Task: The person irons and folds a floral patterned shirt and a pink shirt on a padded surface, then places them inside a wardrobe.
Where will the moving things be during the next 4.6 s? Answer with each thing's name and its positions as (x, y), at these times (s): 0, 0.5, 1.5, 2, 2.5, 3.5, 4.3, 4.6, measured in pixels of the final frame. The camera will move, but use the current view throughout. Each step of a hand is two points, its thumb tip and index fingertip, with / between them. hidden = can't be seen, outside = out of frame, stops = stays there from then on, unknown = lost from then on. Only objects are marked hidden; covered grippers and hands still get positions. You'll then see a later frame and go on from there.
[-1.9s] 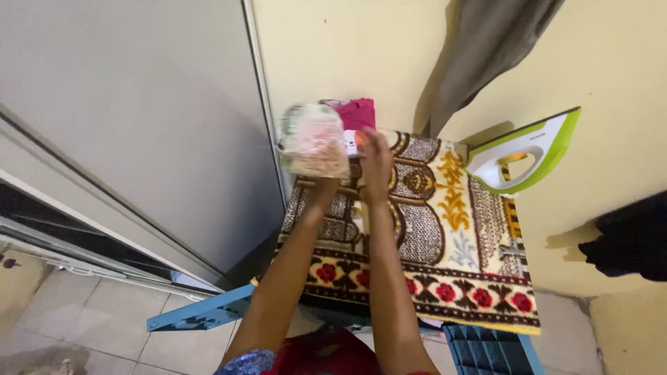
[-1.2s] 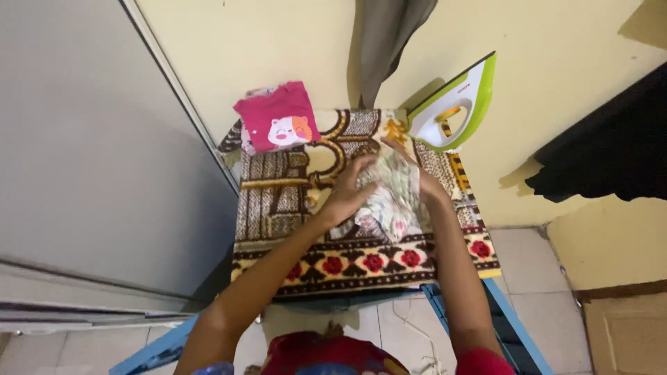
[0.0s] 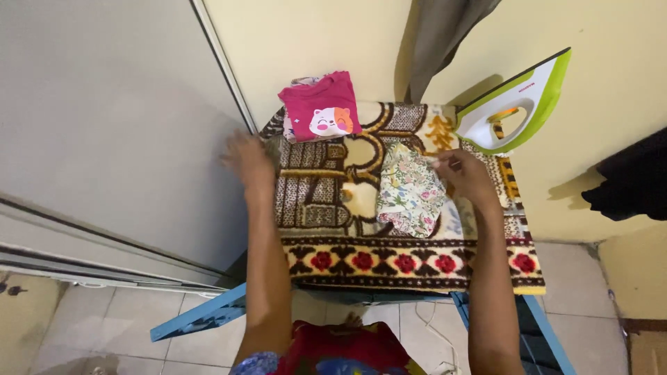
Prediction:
floral patterned garment: (410, 192) (418, 203) (409, 188) (444, 198) (520, 100) (415, 179) (421, 191) (419, 192)
left hand: (265, 146)/(256, 141) (411, 183)/(419, 158) (369, 214)/(382, 189) (426, 126)/(415, 128) (427, 58)/(450, 29) (355, 184)/(363, 170) (367, 215)/(361, 180) (363, 220)/(359, 184)
right hand: (432, 168)/(435, 159) (425, 169)/(432, 161) (413, 210)/(409, 188) (470, 181)/(491, 174) (636, 169)/(633, 173) (491, 226)/(504, 221) (533, 221)/(548, 203) (510, 250)/(531, 220)

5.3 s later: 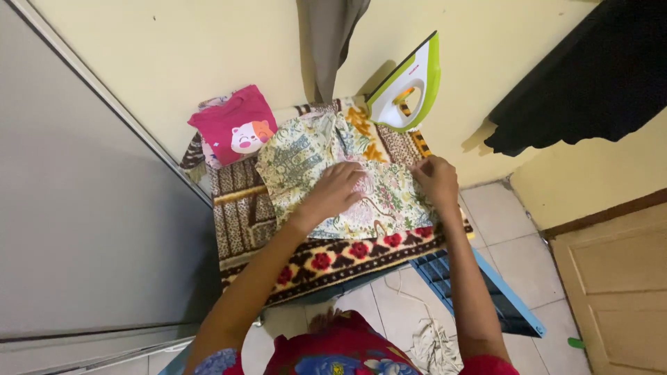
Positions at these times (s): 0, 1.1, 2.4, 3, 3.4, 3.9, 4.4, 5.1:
floral patterned garment: (340, 175) (341, 182) (326, 188) (320, 177) (321, 173) (323, 173) (343, 179) (343, 179)
green and white iron: (409, 90) (409, 90) (380, 179) (362, 192) (353, 193) (342, 201) (418, 177) (420, 174)
left hand: (359, 188)/(363, 170) (373, 218)/(366, 173) (299, 203)/(281, 199) (296, 206)/(277, 180) (302, 216)/(278, 180) (279, 193)/(264, 174) (291, 191)/(295, 182) (335, 237)/(332, 195)
right hand: (412, 168)/(421, 171) (379, 191)/(376, 164) (353, 188)/(370, 162) (336, 196)/(349, 165) (326, 199)/(345, 173) (313, 207)/(335, 185) (387, 183)/(403, 160) (392, 187)/(400, 161)

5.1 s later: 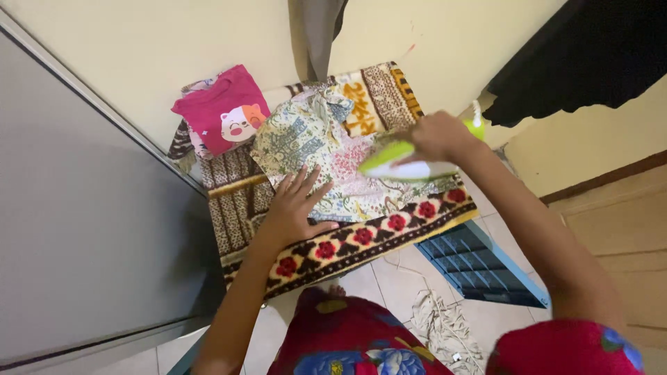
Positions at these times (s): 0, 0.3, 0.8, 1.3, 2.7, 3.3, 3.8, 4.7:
green and white iron: (423, 153) (431, 155) (432, 148) (411, 147) (389, 178) (383, 187) (412, 169) (390, 197)
left hand: (337, 225)/(330, 181) (338, 201)/(335, 178) (339, 141)/(348, 130) (332, 135)/(332, 118) (293, 179)/(275, 183) (298, 205)/(289, 208) (294, 209)/(287, 210) (291, 213)/(284, 208)
right hand: (393, 168)/(400, 139) (395, 162)/(413, 139) (397, 151)/(419, 128) (378, 155)/(397, 129) (357, 191)/(366, 157) (350, 200)/(367, 171) (393, 198)/(389, 166) (373, 222)/(363, 190)

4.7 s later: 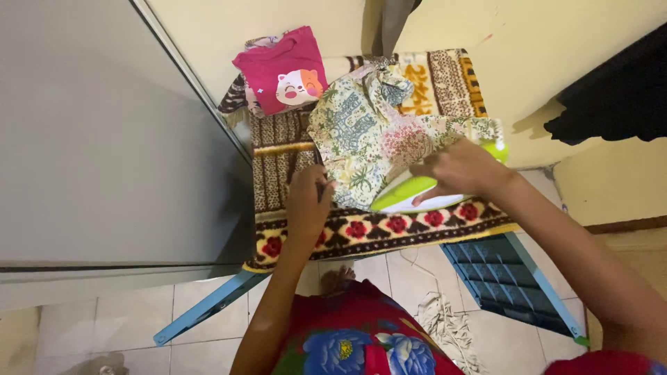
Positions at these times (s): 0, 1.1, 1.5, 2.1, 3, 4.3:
green and white iron: (438, 184) (435, 187) (404, 192) (429, 156) (492, 148) (507, 184)
left hand: (332, 182)/(325, 175) (356, 206)/(353, 202) (337, 172)/(314, 173) (330, 167)/(309, 152) (377, 169)/(372, 165) (396, 183)/(384, 142)
right hand: (415, 207)/(410, 172) (404, 212)/(407, 177) (376, 218)/(377, 181) (389, 174)/(387, 141) (448, 156)/(458, 123) (462, 197)/(476, 168)

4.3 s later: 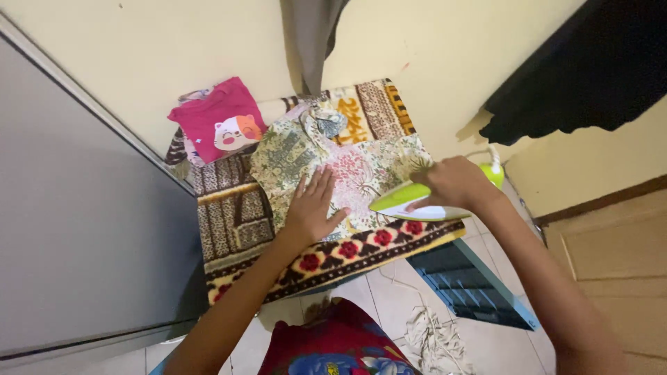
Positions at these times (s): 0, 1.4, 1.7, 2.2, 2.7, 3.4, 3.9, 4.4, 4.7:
floral patterned garment: (338, 171) (338, 171) (335, 170) (314, 210) (315, 214) (319, 204) (319, 209) stops
green and white iron: (437, 196) (388, 112) (388, 112) (388, 112) (388, 112) (388, 112) (388, 112) (398, 113) (395, 128)
left hand: (348, 210)/(330, 172) (301, 240)/(309, 224) (293, 236)/(293, 228) (235, 220)/(235, 216) (260, 202)/(253, 191) (254, 149)/(247, 139) (262, 162)/(255, 162) (265, 160)/(265, 156) (271, 165)/(263, 149)
right hand: (408, 213)/(417, 183) (398, 199)/(380, 184) (428, 204)/(422, 194) (382, 227)/(376, 223) (297, 134)/(276, 124) (407, 150)/(414, 142) (403, 182)/(414, 169) (376, 103)/(409, 95) (379, 113)/(413, 108)

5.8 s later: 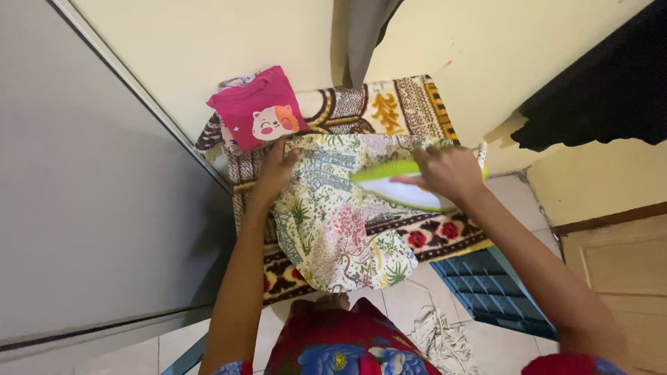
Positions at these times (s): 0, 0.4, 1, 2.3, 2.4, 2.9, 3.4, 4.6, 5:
floral patterned garment: (352, 205) (353, 202) (352, 197) (350, 194) (348, 196) (347, 193) (347, 197) (354, 202) (351, 202)
green and white iron: (417, 183) (434, 179) (447, 183) (406, 166) (401, 182) (381, 145) (367, 157) (433, 153) (375, 132)
left hand: (300, 150)/(291, 130) (300, 148)/(292, 140) (367, 226)/(350, 223) (310, 153)/(294, 152) (314, 155)/(299, 148) (299, 145)/(299, 159) (299, 147)/(296, 161) (298, 152)/(290, 141) (296, 147)/(291, 150)
right hand: (394, 187)/(423, 164) (420, 191)/(439, 163) (438, 196)/(454, 164) (384, 171)/(408, 148) (381, 187)/(404, 161) (353, 142)/(389, 126) (342, 159)/(373, 139) (407, 157)/(430, 138) (350, 139)/(379, 116)

